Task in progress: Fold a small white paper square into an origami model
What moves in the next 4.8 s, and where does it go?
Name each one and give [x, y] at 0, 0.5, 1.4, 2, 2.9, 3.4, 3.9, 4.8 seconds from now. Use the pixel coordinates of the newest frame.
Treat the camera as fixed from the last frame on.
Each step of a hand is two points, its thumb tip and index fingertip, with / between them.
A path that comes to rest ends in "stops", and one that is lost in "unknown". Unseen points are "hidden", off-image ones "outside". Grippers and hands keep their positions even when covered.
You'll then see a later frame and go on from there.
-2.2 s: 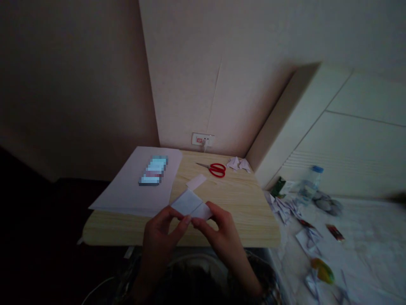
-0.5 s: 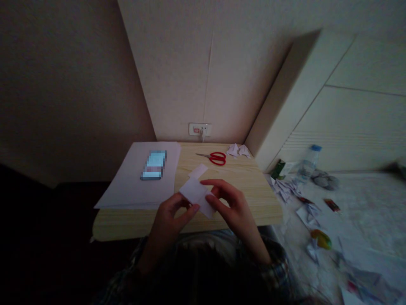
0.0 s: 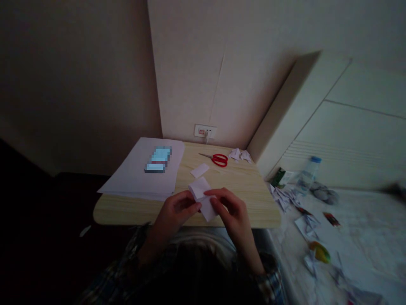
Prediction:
folded white origami paper: [204, 197] [202, 203] [197, 198] [200, 200] [198, 200] [198, 198] [202, 204] [198, 209]
left hand: [202, 205]/[201, 203] [199, 208]/[199, 208] [191, 203]/[189, 210] [197, 211]/[195, 204] [196, 211]/[193, 210] [195, 207]/[191, 210] [196, 211]/[191, 215] [190, 205]/[191, 207]
right hand: [211, 199]/[203, 196] [212, 203]/[201, 202] [204, 203]/[201, 192] [205, 200]/[206, 208] [203, 200]/[206, 211] [201, 201]/[205, 212] [194, 207]/[197, 208] [197, 206]/[203, 212]

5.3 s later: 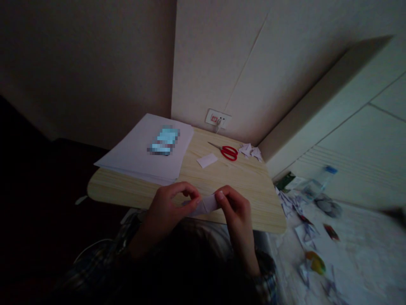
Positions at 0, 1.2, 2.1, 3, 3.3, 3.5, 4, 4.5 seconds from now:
folded white origami paper: [204, 204] [199, 208] [196, 203] [206, 190] [207, 191] [210, 193] [206, 194] [202, 192]
left hand: [199, 197]/[197, 201] [204, 193]/[207, 207] [200, 192]/[201, 194] [201, 200]/[196, 178] [203, 200]/[199, 185] [202, 200]/[200, 191] [202, 198]/[203, 195] [198, 191]/[198, 191]
right hand: [216, 192]/[215, 205] [215, 194]/[216, 197] [204, 207]/[201, 197] [217, 192]/[218, 198] [218, 192]/[218, 194] [219, 192]/[218, 194] [218, 192]/[221, 201] [214, 194]/[213, 205]

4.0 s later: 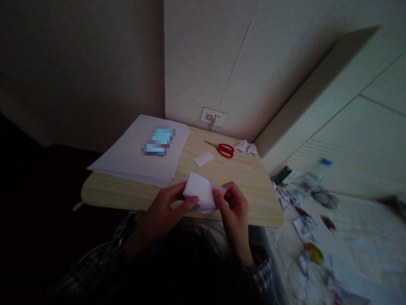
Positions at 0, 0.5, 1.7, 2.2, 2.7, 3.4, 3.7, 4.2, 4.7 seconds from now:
folded white origami paper: [202, 192] [199, 191] [203, 195] [202, 195] [207, 190] [201, 190] [203, 194] [203, 198] [202, 203]
left hand: [198, 196]/[200, 194] [194, 190]/[194, 190] [194, 191]/[194, 172] [188, 184]/[193, 177] [191, 188]/[186, 190] [191, 187]/[180, 192] [193, 190]/[184, 181] [193, 192]/[191, 192] [195, 194]/[197, 196]
right hand: [214, 189]/[218, 199] [210, 191]/[210, 203] [220, 188]/[218, 206] [223, 188]/[219, 201] [226, 186]/[220, 198] [212, 190]/[210, 199] [214, 190]/[213, 192] [208, 194]/[210, 195] [205, 194]/[207, 197]

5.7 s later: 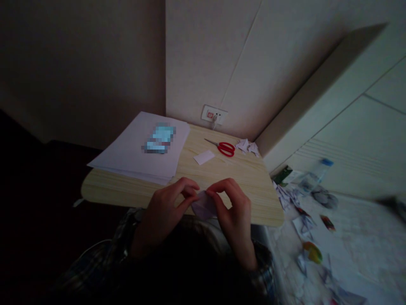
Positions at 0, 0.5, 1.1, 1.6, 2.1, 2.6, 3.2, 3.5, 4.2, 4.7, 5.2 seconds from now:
folded white origami paper: [204, 204] [206, 201] [199, 203] [194, 192] [202, 191] [200, 188] [196, 183] [198, 186] [212, 188] [210, 188] [202, 181]
left hand: [196, 194]/[198, 192] [198, 195]/[200, 196] [194, 191]/[193, 197] [181, 181]/[177, 185] [195, 191]/[190, 182] [195, 188]/[188, 178] [191, 185]/[180, 163] [191, 185]/[185, 164] [198, 199]/[201, 183] [197, 195]/[202, 185] [191, 187]/[193, 183]
right hand: [211, 191]/[209, 196] [211, 191]/[210, 199] [209, 192]/[206, 198] [217, 189]/[214, 195] [227, 185]/[223, 192] [218, 190]/[223, 187] [202, 198]/[212, 177] [210, 194]/[213, 180] [232, 183]/[230, 189] [225, 183]/[225, 191] [216, 188]/[217, 187]

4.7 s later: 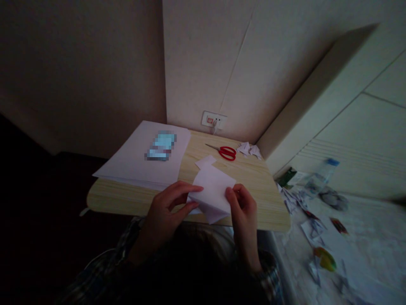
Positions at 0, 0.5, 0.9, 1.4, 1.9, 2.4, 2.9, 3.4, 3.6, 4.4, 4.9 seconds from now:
folded white origami paper: [212, 193] [203, 186] [201, 183] [199, 184] [205, 193] [199, 206] [200, 205] [199, 201] [202, 184] [201, 178] [197, 176]
left hand: [199, 201]/[203, 191] [192, 193]/[194, 189] [190, 190]/[192, 191] [191, 194]/[193, 190] [191, 197]/[195, 184] [193, 198]/[199, 191] [194, 197]/[203, 194] [196, 192]/[202, 188] [207, 189]/[205, 171] [202, 173]/[203, 167] [192, 166]/[189, 167]
right hand: [226, 188]/[227, 196] [218, 194]/[219, 192] [211, 197]/[210, 189] [210, 198]/[207, 194] [210, 197]/[208, 192] [203, 204]/[202, 198] [207, 204]/[200, 202] [203, 197]/[202, 199] [206, 184]/[206, 189] [210, 174]/[208, 174] [207, 177]/[205, 175]

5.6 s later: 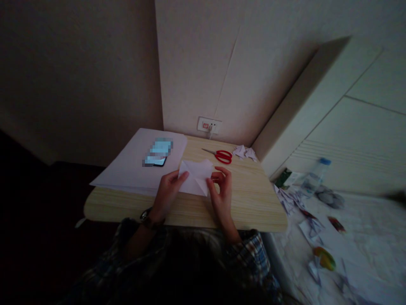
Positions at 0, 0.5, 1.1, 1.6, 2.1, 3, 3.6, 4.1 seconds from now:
folded white origami paper: [195, 178] [194, 176] [194, 175] [197, 176] [195, 175] [204, 177] [204, 177] [197, 180]
left hand: [190, 173]/[190, 180] [188, 173]/[187, 175] [188, 173]/[183, 160] [187, 175]/[194, 171] [194, 178]/[196, 171] [200, 185]/[193, 171] [194, 179]/[196, 180] [193, 179]/[196, 180]
right hand: [209, 178]/[216, 169] [208, 183]/[206, 175] [208, 178]/[206, 182] [205, 180]/[205, 184] [204, 181]/[205, 179] [214, 177]/[213, 179] [216, 177]/[214, 179] [204, 181]/[202, 183]

